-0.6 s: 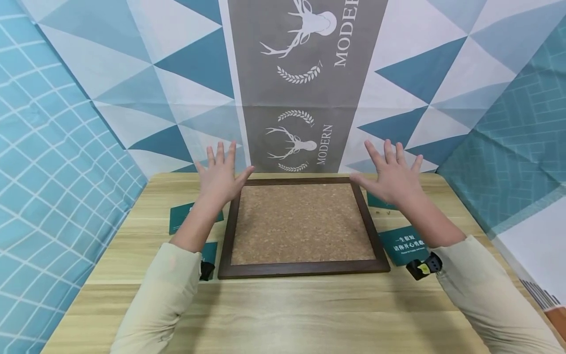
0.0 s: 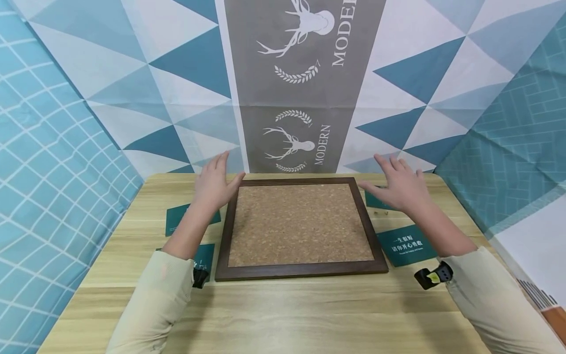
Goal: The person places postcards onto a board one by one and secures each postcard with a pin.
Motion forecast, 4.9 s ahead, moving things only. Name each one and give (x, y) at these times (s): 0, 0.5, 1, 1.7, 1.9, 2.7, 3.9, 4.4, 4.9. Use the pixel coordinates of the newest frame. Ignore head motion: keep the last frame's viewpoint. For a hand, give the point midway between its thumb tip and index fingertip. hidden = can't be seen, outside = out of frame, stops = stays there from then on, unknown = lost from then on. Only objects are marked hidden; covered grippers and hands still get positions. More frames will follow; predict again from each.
left hand: (229, 162) (222, 169) (219, 177) (219, 190) (219, 193) (219, 203) (221, 209) stops
right hand: (365, 169) (375, 180) (382, 191) (397, 204) (401, 207) (414, 220) (419, 234) (420, 233) (419, 224)

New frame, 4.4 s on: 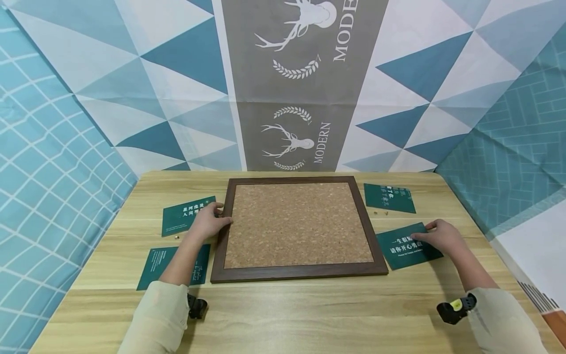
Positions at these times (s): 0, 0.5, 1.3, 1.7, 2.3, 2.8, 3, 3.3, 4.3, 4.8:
teal postcard with white Chinese text: (409, 245) (409, 243) (409, 235) (407, 227) (398, 217) (389, 214) (387, 212) (383, 209) (362, 203) (354, 202)
right hand: (421, 234) (420, 225) (426, 215) (423, 209) (418, 201) (411, 199) (408, 197) (403, 195) (383, 190) (375, 188)

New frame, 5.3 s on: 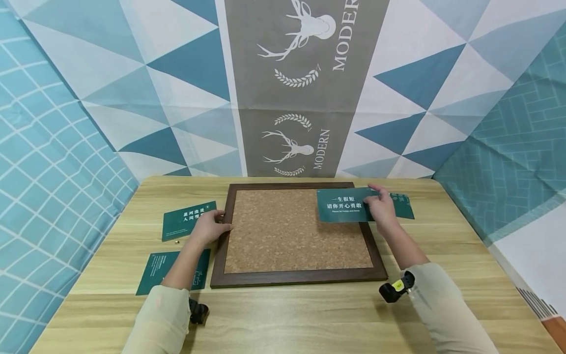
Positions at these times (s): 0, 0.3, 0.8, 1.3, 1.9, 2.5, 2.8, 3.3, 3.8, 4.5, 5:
teal postcard with white Chinese text: (346, 205) (342, 204) (336, 202) (330, 202) (322, 200) (315, 202) (312, 202) (306, 203) (299, 201) (290, 201) (283, 200)
right hand: (366, 191) (362, 190) (356, 188) (351, 188) (344, 187) (337, 189) (332, 190) (325, 190) (317, 189) (308, 189) (301, 189)

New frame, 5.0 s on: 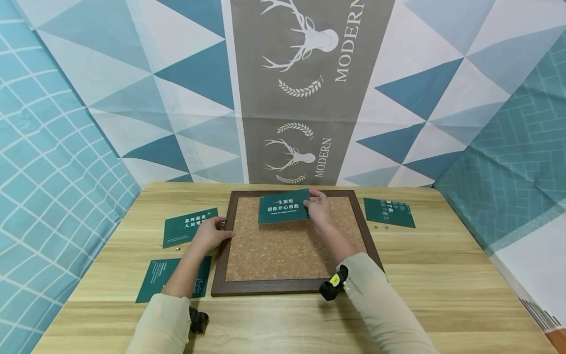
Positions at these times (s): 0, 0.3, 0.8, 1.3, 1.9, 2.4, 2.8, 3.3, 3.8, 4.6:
teal postcard with white Chinese text: (285, 206) (281, 207) (276, 209) (273, 212) (271, 213) stops
right hand: (303, 196) (300, 197) (294, 200) (290, 204) (288, 206) (285, 209) (285, 208) (288, 208) (298, 205) (315, 205)

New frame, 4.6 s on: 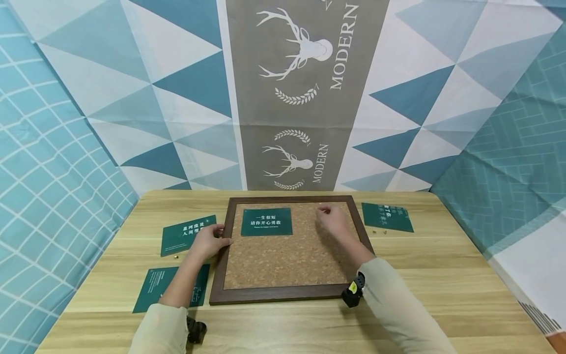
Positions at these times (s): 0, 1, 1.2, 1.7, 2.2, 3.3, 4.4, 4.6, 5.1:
right hand: (313, 210) (333, 210) (338, 211) (351, 213) (363, 216) (387, 229) (383, 235) stops

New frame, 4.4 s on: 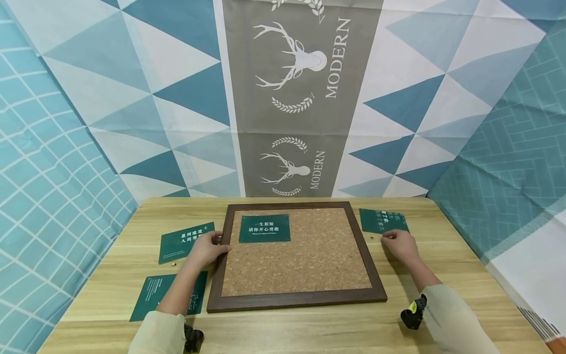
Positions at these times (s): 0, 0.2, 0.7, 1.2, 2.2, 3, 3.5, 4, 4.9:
small brass thumbtack: (383, 237) (383, 236) (382, 237) (381, 234) (368, 227) (352, 224) (345, 224) (340, 225) (326, 225)
left hand: (219, 242) (218, 242) (218, 242) (219, 241) (224, 228) (237, 223) (247, 221) (252, 221) (264, 227)
right hand: (381, 240) (381, 240) (380, 240) (380, 237) (366, 229) (350, 225) (343, 226) (337, 227) (322, 229)

